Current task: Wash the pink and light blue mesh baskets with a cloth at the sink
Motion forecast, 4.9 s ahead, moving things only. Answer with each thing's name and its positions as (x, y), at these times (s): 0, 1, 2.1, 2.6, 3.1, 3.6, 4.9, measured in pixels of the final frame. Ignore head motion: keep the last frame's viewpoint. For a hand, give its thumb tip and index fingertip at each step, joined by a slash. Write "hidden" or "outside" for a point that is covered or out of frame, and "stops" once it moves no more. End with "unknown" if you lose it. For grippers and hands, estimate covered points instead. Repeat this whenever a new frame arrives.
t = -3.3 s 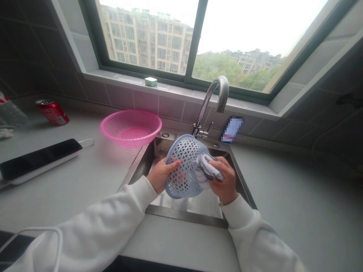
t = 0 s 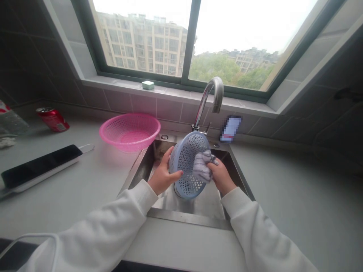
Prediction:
light blue mesh basket: (190, 165) (191, 165) (185, 167) (186, 177) (150, 139) (139, 143) (125, 131)
pink mesh basket: (130, 132) (130, 132) (130, 132) (122, 131) (55, 107) (100, 105) (189, 167)
white and grey cloth: (203, 165) (214, 162) (222, 164) (203, 171) (181, 133) (168, 147) hidden
left hand: (184, 171)/(173, 147) (183, 171)/(174, 148) (140, 140)/(150, 147) (134, 135)/(143, 139) (118, 132)/(129, 130) (127, 138)/(138, 145) (167, 155)/(163, 165)
right hand: (207, 163)/(207, 158) (214, 162)/(214, 157) (224, 160)/(225, 155) (206, 171)/(204, 164) (185, 130)/(190, 127) (171, 142)/(174, 139) unknown

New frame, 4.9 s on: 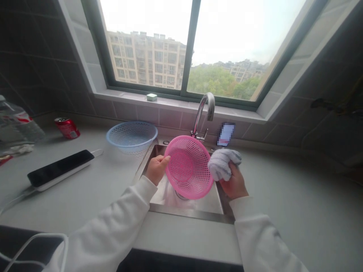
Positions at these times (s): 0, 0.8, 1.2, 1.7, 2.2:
pink mesh basket: (189, 167) (203, 176) (207, 164) (209, 163) (209, 168)
white and grey cloth: hidden (203, 165) (206, 174) hidden hidden
left hand: (170, 157)/(166, 166) (191, 188)/(192, 160) (191, 194)/(193, 160) (193, 193)/(191, 156) (193, 193)/(188, 156)

